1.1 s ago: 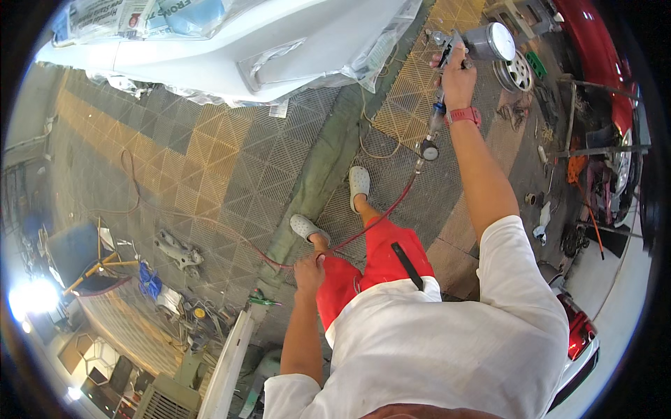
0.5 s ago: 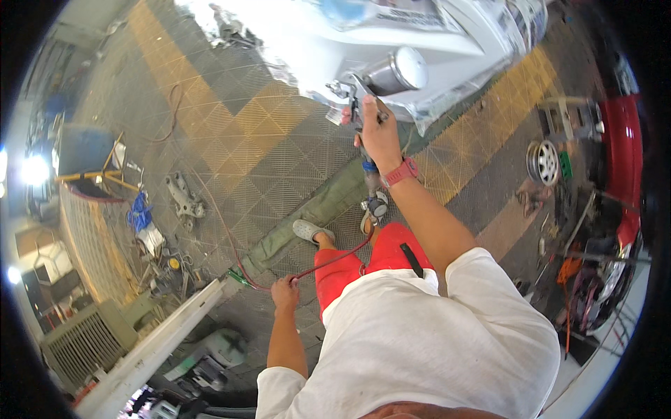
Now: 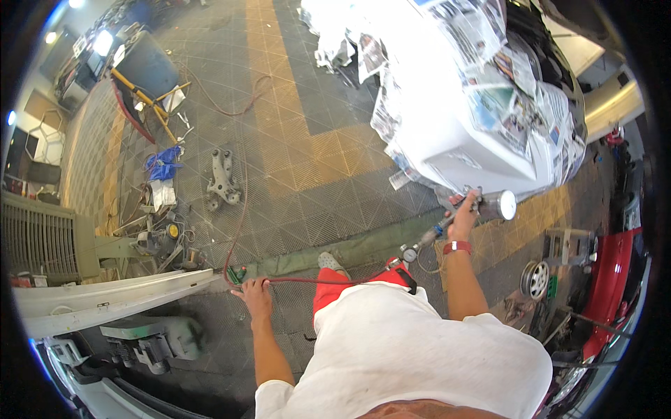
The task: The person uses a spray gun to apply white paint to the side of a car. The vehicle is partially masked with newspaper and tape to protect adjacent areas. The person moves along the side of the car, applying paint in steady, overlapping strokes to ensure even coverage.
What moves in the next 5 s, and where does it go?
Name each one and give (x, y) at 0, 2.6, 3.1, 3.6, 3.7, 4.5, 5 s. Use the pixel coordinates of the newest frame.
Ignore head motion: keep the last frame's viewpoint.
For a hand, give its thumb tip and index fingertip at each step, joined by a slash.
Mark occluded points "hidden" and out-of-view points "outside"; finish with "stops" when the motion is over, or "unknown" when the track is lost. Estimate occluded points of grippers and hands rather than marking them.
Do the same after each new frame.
silver spray gun with paint cup: (477, 201) (226, 10) outside outside outside outside outside
red air hose: (283, 280) hidden hidden hidden hidden hidden outside
left hand: (268, 281)/(265, 279) outside outside outside outside (208, 3)/(206, 9) outside
right hand: (476, 188)/(465, 190) (220, 15)/(224, 12) outside outside outside outside outside

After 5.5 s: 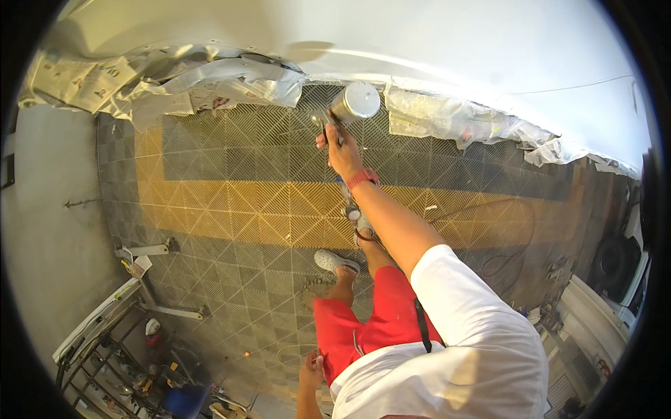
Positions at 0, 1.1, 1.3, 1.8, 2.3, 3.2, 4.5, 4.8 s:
silver spray gun with paint cup: (333, 117) (474, 132) (390, 120) (343, 106) (537, 160) (261, 100) (626, 182) (519, 59)
red air hose: (493, 207) (492, 193) (451, 206) (433, 210) (429, 257) (423, 282) (440, 271) (343, 337)
left hand: (320, 356)/(314, 350) (281, 316)/(277, 307) (255, 314)/(253, 306) (251, 323)/(250, 319) (276, 298)/(273, 291) (239, 312)/(242, 308) (260, 276)/(260, 271) (242, 274)/(244, 271)
right hand: (329, 126)/(330, 114) (472, 131)/(454, 132) (383, 124)/(374, 122) (342, 112)/(336, 107) (539, 163)/(520, 159) (241, 117)/(251, 119) (634, 183)/(609, 164) (550, 78)/(471, 78)

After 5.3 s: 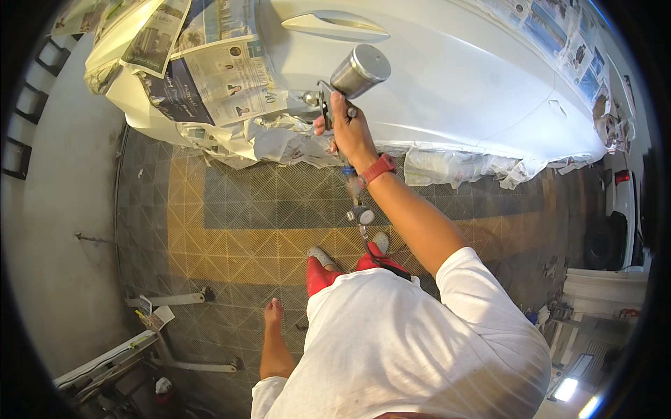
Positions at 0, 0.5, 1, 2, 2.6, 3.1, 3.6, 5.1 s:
silver spray gun with paint cup: (330, 96) (499, 115) (566, 148) (353, 69) (518, 92) (579, 131) (573, 93) (566, 72)
red air hose: (377, 260) (446, 251) (482, 245) (385, 243) (453, 244) (498, 240) (504, 226) (500, 240)
left hand: (275, 296)/(278, 300) (297, 278)/(297, 281) (319, 257)/(313, 260) (281, 280)/(284, 284) (296, 281)/(296, 286) (317, 254)/(317, 258) (319, 276)/(316, 282) (293, 254)/(296, 259)
right hand: (338, 93)/(326, 111) (505, 119)/(485, 127) (570, 145)/(556, 148) (350, 67)/(338, 85) (526, 94)/(503, 100) (584, 131)/(569, 132) (581, 89)/(564, 93) (575, 65)/(559, 73)

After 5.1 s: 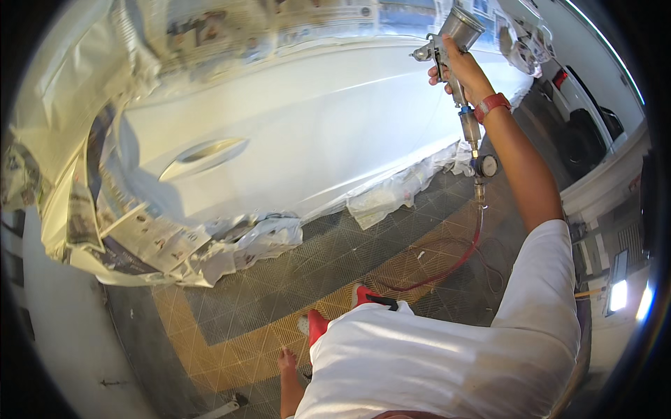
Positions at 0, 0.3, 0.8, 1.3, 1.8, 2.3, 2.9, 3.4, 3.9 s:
silver spray gun with paint cup: (440, 50) (482, 53) (465, 36) (267, 41) (138, 83) (396, 37) (492, 54) (469, 116) (474, 133)
red air hose: (446, 273) (463, 245) (466, 221) (387, 280) (272, 271) (435, 279) (465, 228) (460, 218) (438, 247)
left hand: (285, 347)/(291, 349) (301, 336)/(304, 340) (316, 355)/(312, 357) (270, 338)/(274, 342) (253, 348)/(259, 351) (253, 342)/(258, 345) (297, 330)/(295, 336) (287, 334)/(287, 340) (308, 317)/(307, 323)
right hand: (446, 35)/(434, 56) (485, 43)/(477, 58) (461, 25)/(457, 42) (258, 11)/(258, 51) (127, 42)/(134, 81) (393, 20)/(395, 47) (491, 44)/(485, 56) (472, 118)/(454, 122) (476, 137)/(462, 145)

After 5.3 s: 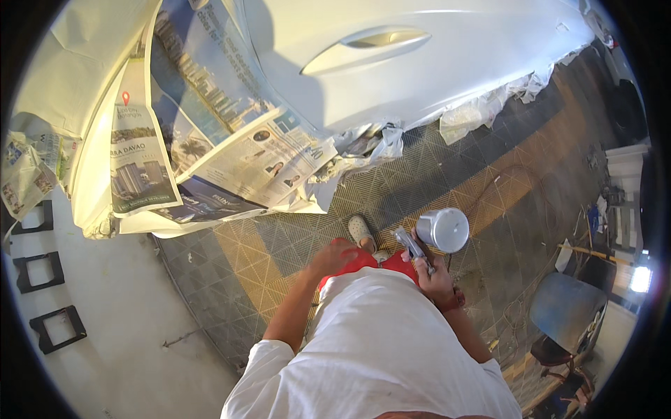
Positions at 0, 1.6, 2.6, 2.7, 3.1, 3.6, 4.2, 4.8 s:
silver spray gun with paint cup: (418, 241) (376, 188) (420, 198) (443, 188) (392, 211) (412, 170) (427, 160) (439, 175)
red air hose: (491, 186) hidden hidden hidden hidden (426, 222) (372, 238) (395, 254)
left hand: (353, 253)/(352, 246) (282, 274)/(280, 271) (278, 275)/(276, 271) (278, 274)/(275, 270) (272, 279)/(269, 275) (275, 280)/(271, 275) (272, 299)/(270, 294) (297, 290)/(294, 284)
right hand: (415, 260)/(414, 235) (387, 206)/(370, 168) (421, 210)/(409, 195) (439, 198)/(425, 191) (389, 223)/(386, 203) (411, 173)/(397, 172) (427, 154)/(415, 157) (437, 187)/(424, 167)

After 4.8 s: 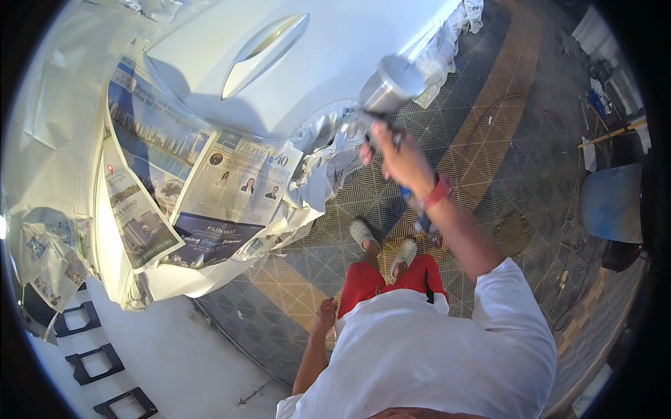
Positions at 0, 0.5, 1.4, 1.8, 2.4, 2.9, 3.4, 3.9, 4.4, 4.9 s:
silver spray gun with paint cup: (373, 117) (389, 56) (430, 16) (320, 39) (256, 35) outside (293, 124) (312, 123) (433, 24) outside
red air hose: (396, 221) (421, 220) (438, 205) (442, 226) (443, 210) (455, 211) hidden hidden hidden (570, 46)
left hand: (335, 302)/(331, 298) (332, 314)/(332, 316) (329, 307)/(328, 306) (330, 297)/(328, 295) (335, 292)/(339, 295) (331, 283)/(332, 282) (318, 265)/(318, 265) (306, 274)/(308, 276) (370, 228)/(362, 216) (455, 199)/(449, 197)
right hand: (373, 127)/(360, 119) (391, 55)/(378, 72) (429, 14)/(416, 26) (323, 16)/(322, 53) (235, 9)/(259, 41) outside/(348, 20) (295, 139)/(289, 116) (313, 134)/(304, 127) (431, 26)/(416, 28) outside

